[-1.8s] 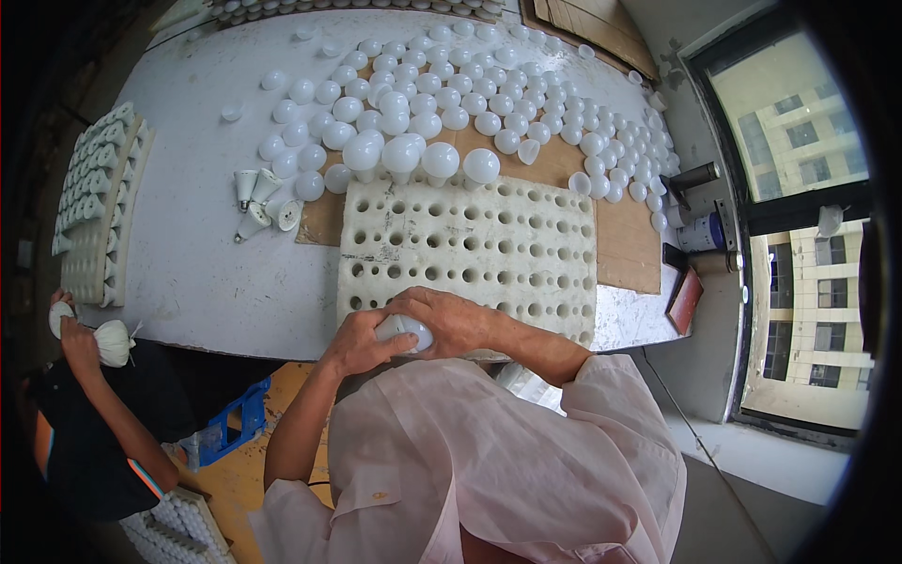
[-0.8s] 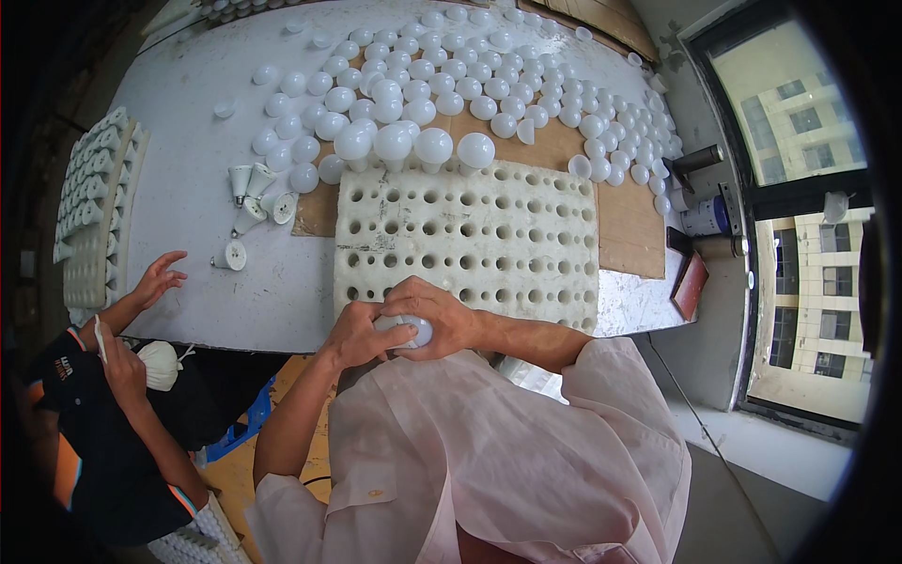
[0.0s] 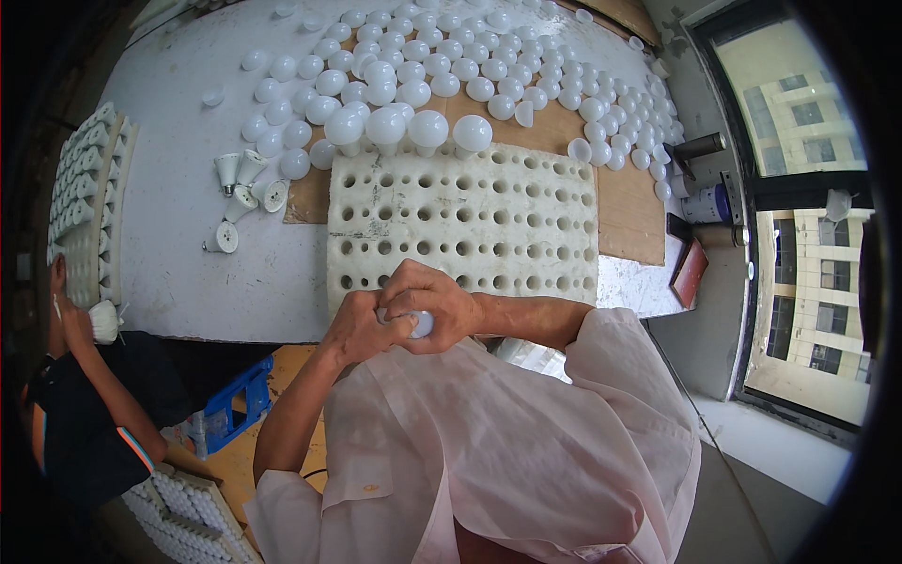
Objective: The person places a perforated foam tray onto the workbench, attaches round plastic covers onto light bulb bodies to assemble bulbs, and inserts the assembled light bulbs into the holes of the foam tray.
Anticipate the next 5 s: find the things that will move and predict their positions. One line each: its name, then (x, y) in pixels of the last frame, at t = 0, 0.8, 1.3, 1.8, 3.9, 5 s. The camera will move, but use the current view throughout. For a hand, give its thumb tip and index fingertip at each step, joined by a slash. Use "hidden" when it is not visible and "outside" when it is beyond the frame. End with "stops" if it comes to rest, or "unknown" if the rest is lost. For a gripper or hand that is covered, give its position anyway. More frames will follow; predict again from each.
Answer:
white light bulb: (413, 323) (507, 147) stops
round white plastic cover: (524, 113) (524, 113) (524, 113) (565, 120) (418, 307) (418, 316)
white light bulb body: (225, 237) (225, 237) (225, 237) (227, 251) (388, 311) (385, 320)
left hand: (409, 323)/(400, 322) (354, 274)/(351, 267) (256, 287)/(242, 276) (219, 272)/(212, 252) (406, 333)/(400, 317) (414, 344)/(401, 318)
right hand: (403, 333)/(388, 310) (501, 163)/(517, 129) (529, 141)/(527, 107) (554, 138)/(577, 124) (424, 337)/(395, 279) (409, 339)/(389, 300)

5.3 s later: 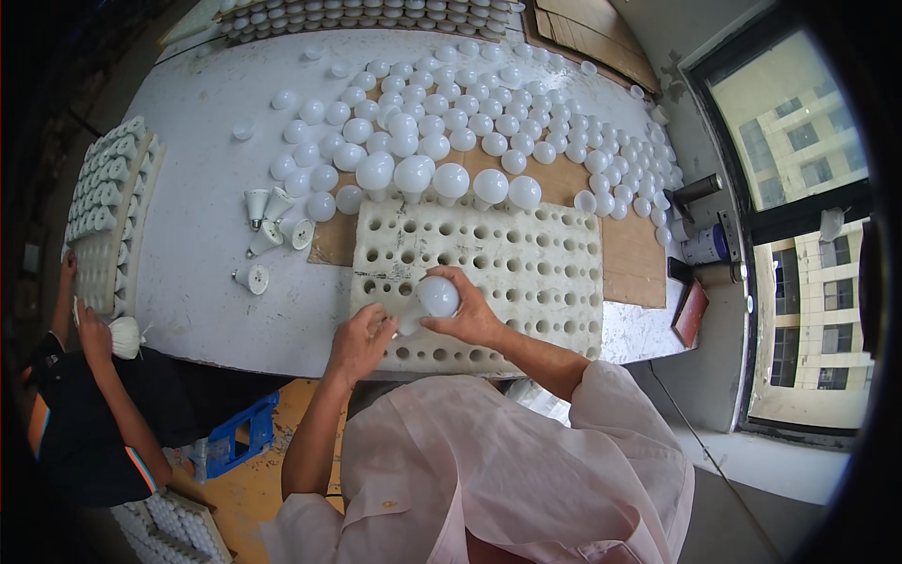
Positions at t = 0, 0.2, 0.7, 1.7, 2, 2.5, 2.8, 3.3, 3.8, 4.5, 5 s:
round white plastic cover: (438, 296) (443, 243) (369, 204) stops
white light bulb body: (411, 317) (423, 254) hidden hidden hidden hidden hidden hidden hidden hidden hidden
round white plastic cover: (321, 206) (321, 206) (321, 206) (310, 175) (374, 214) (407, 294) (403, 314) (394, 341) (399, 345) (414, 339) (400, 317)
white light bulb body: (254, 279) (254, 279) (254, 279) (271, 283) (288, 293) (363, 317) (363, 332) (368, 344) (375, 342) (390, 341) (380, 347)
left hand: (401, 324)/(390, 314) (496, 427)/(505, 377) (522, 544)/(546, 509) (263, 299)/(260, 280) (300, 307)/(299, 287) (374, 349)/(374, 316) (380, 363)/(376, 330) (392, 371)/(375, 341) (397, 354)/(385, 333) (412, 344)/(404, 341) (397, 320)/(406, 325)
right hand: (425, 324)/(429, 274) (431, 264)/(443, 220) (376, 223)/(372, 183) (329, 200)/(311, 173) (374, 247)/(365, 194) (411, 332)/(386, 275) (407, 354)/(380, 294) (398, 374)/(368, 317) (387, 362)/(368, 323) (402, 355)/(393, 332) (399, 348)/(381, 303)

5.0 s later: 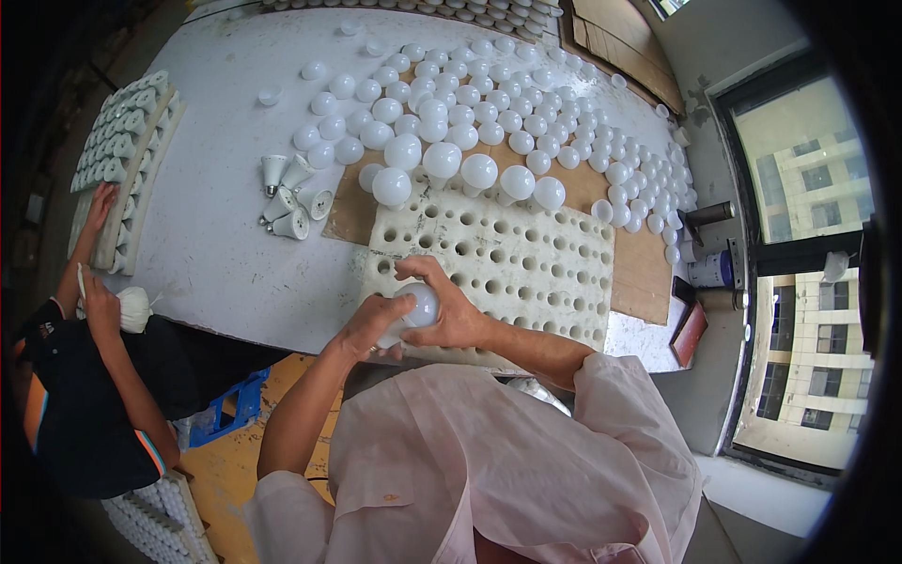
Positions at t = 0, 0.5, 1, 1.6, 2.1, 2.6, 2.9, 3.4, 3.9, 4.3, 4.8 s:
round white plastic cover: (417, 303) (454, 229) (437, 193) stops
round white plastic cover: (371, 178) (371, 178) (371, 178) (379, 178) (385, 198) (435, 281) (432, 297) (408, 315) (404, 327) (409, 339) (419, 336)
white light bulb body: (292, 224) (292, 224) (292, 224) (300, 233) (296, 259) (374, 296) (383, 313) (378, 326) (378, 333) (386, 337) (397, 337)
left hand: (413, 306)/(418, 312) (354, 273)/(379, 289) (294, 258)/(283, 232) (306, 253)/(303, 239) (320, 282)/(317, 260) (383, 331)/(386, 296) (389, 344)/(388, 307) (390, 353)/(383, 322) (391, 357)/(383, 329) (412, 352)/(392, 332) (424, 348)/(406, 326)
right hand: (412, 334)/(400, 286) (431, 255)/(456, 208) (402, 188)/(403, 158) (385, 196)/(375, 176) (410, 186)/(370, 171) (439, 322)/(415, 263) (429, 342)/(410, 277) (408, 360)/(390, 294) (401, 361)/(387, 304) (402, 357)/(386, 314) (404, 354)/(392, 327)

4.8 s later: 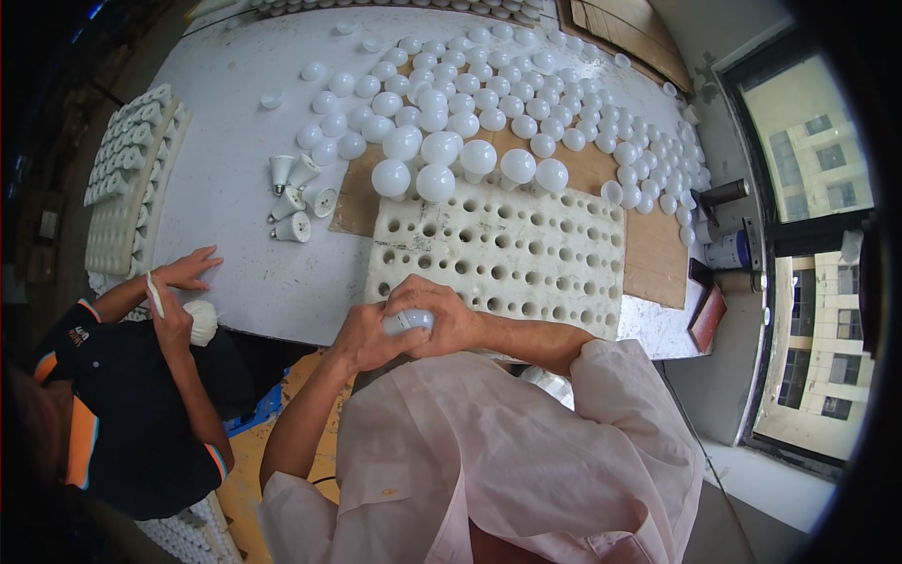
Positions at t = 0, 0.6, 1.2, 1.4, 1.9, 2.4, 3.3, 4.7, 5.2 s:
round white plastic cover: (419, 323) (435, 316) (418, 274) (412, 273) (495, 194) (475, 188) stops
white light bulb body: (393, 324) (410, 319) (402, 305) (403, 303) hidden hidden hidden hidden hidden
round white plastic cover: (351, 145) (351, 145) (351, 145) (351, 145) (351, 145) (351, 145) (346, 150) (393, 303) (386, 321)
white light bulb body: (292, 228) (292, 228) (292, 228) (292, 228) (292, 228) (292, 228) (301, 255) (352, 314) (344, 324)
left hand: (424, 335)/(408, 315) (431, 325)/(412, 322) (383, 261)/(422, 282) (384, 265)/(423, 283) (366, 274)/(377, 282) (297, 258)/(286, 233) (321, 276)/(312, 262) (370, 329)/(368, 316) (371, 339)/(367, 324)
right hand: (405, 342)/(390, 315) (421, 332)/(414, 304) (409, 310)/(415, 243) (405, 310)/(414, 243) (473, 215)/(508, 177) (392, 165)/(391, 139) (338, 166)/(339, 132) (395, 336)/(365, 280) (373, 351)/(349, 309)

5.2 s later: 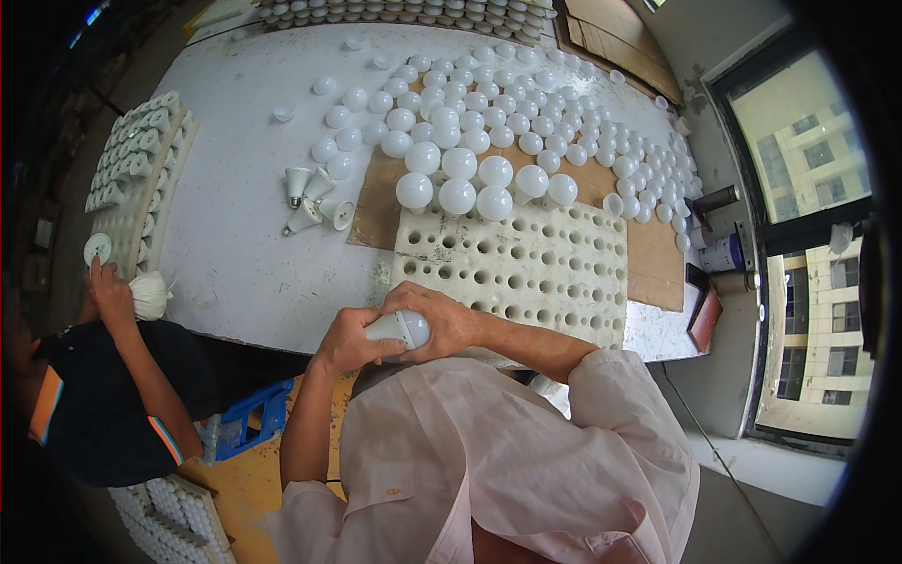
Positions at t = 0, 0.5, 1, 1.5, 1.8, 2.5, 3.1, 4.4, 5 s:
round white plastic cover: (413, 330) (434, 345) (427, 288) (531, 212) stops
white light bulb body: (385, 330) (401, 339) (409, 309) hidden hidden hidden hidden hidden hidden
round white plastic cover: (340, 166) (340, 166) (340, 166) (340, 166) (340, 166) (348, 168) (437, 248) (437, 330) (443, 335)
white light bulb body: (303, 217) (303, 217) (303, 217) (303, 217) (303, 217) (313, 226) (363, 268) (411, 330) (415, 336)
left hand: (402, 346)/(395, 334) (419, 359)/(408, 348) (389, 279)/(423, 304) (382, 296)/(381, 295) (334, 264)/(321, 241) (321, 252)/(307, 232) (372, 294)/(378, 271) (428, 351)/(414, 341) (432, 347)/(425, 347)
right hand: (403, 358)/(382, 318) (414, 362)/(410, 336) (416, 324)/(426, 267) (522, 229)/(545, 196) (466, 183)/(472, 153) (360, 181)/(349, 159) (435, 281)/(423, 224) (437, 361)/(414, 304) (428, 353)/(420, 327)

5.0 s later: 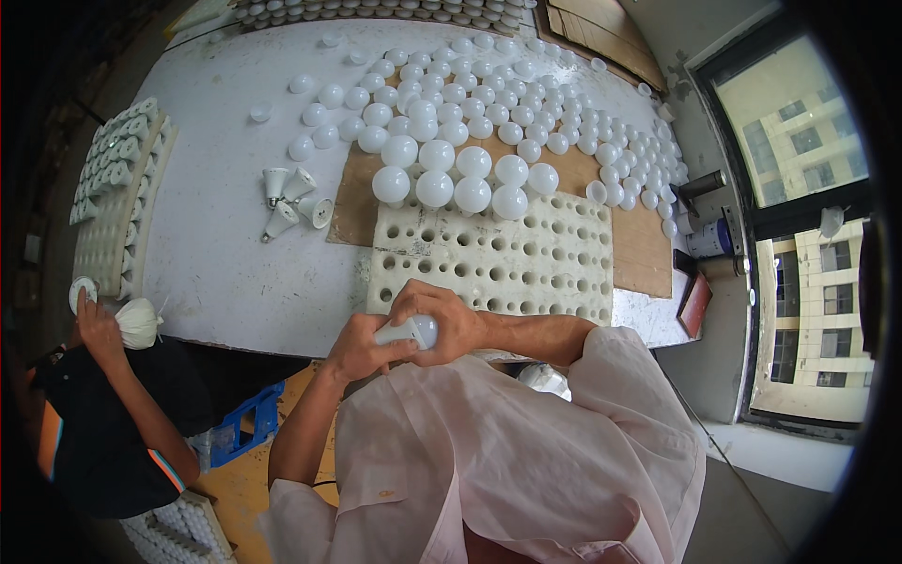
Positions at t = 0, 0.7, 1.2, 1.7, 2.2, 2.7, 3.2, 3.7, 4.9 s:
round white plastic cover: (423, 331) (425, 286) (547, 215) (546, 213) stops
white light bulb body: (393, 334) (404, 306) hidden hidden hidden hidden hidden hidden hidden
round white plastic cover: hidden hidden hidden hidden (375, 129) (433, 193) (443, 254) (442, 266) (419, 325)
white light bulb body: (280, 220) (280, 220) (280, 220) (280, 220) (287, 219) (306, 250) (398, 283) (401, 293) (392, 324)
left hand: (412, 345)/(406, 345) (385, 291)/(405, 306) (331, 274)/(327, 270) (320, 259)/(308, 232) (294, 252)/(276, 228) (319, 267)/(316, 251) (407, 312)/(410, 287) (408, 322)/(416, 298) (417, 330)/(413, 323)
right hand: (409, 351)/(399, 325) (416, 312)/(427, 260) (539, 226)/(566, 202) (399, 145)/(389, 122) (389, 143)/(372, 120) (440, 212)/(420, 172) (453, 272)/(425, 233) (454, 283)/(423, 242) (409, 354)/(389, 314)

